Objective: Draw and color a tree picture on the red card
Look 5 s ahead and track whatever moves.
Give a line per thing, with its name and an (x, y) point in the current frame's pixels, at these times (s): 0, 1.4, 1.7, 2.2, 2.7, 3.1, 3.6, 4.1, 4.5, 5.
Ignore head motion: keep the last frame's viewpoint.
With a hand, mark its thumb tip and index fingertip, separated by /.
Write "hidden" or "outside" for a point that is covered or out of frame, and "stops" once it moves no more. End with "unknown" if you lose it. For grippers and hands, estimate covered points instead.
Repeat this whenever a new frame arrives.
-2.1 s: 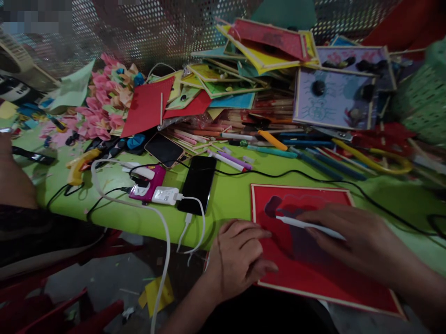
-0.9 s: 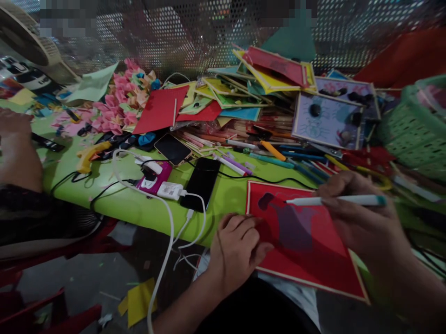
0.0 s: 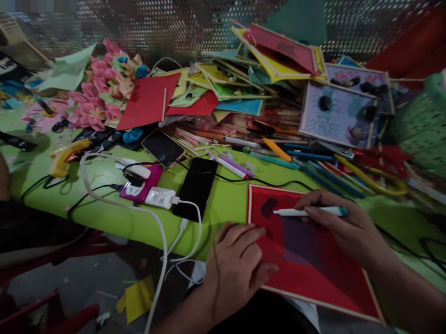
white marker with teal end: (311, 212) (321, 205) (318, 208) (318, 208) (314, 212) (317, 210) stops
right hand: (302, 205)/(297, 210) (312, 194)/(308, 204) (308, 199)/(303, 207) (308, 199)/(303, 206) (306, 204)/(301, 210) stops

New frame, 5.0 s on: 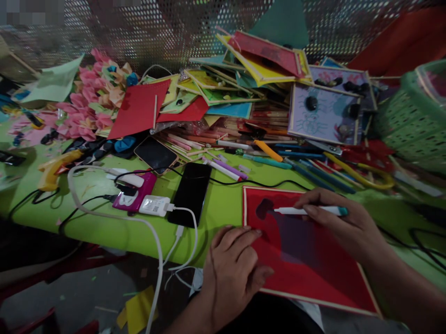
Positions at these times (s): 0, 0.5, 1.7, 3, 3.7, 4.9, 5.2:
white marker with teal end: (311, 212) (311, 209) (310, 211) (306, 215) stops
right hand: (301, 204)/(296, 210) (301, 200)/(298, 207) (299, 204)/(296, 211) (295, 211)/(289, 213) (293, 213)/(290, 219) stops

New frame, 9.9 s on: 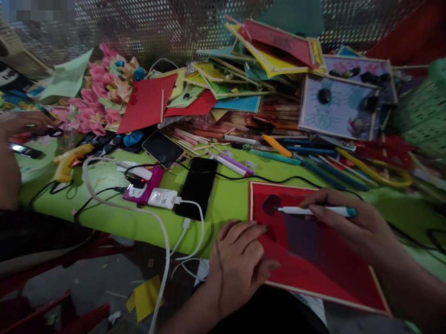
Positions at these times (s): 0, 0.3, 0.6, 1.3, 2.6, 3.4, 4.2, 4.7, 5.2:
right hand: (305, 205)/(301, 209) (302, 209)/(297, 214) (300, 212)/(298, 220) (306, 203)/(303, 209) (307, 203)/(304, 209) (301, 211)/(298, 218) (309, 202)/(304, 208) (302, 212)/(299, 218) (305, 208)/(301, 213)

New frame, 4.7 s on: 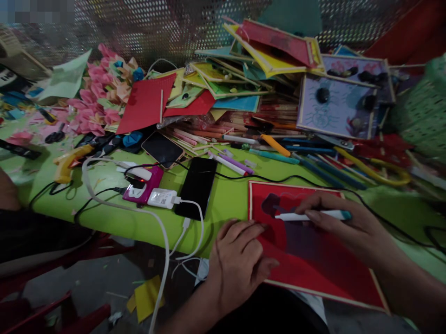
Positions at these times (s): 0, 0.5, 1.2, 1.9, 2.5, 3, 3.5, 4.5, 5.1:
right hand: (300, 211)/(298, 217) (303, 207)/(299, 212) (304, 207)/(300, 213) (302, 207)/(300, 214) (306, 204)/(303, 210) (301, 211)/(299, 219) (306, 203)/(303, 210) (302, 210)/(300, 217) (303, 205)/(302, 214)

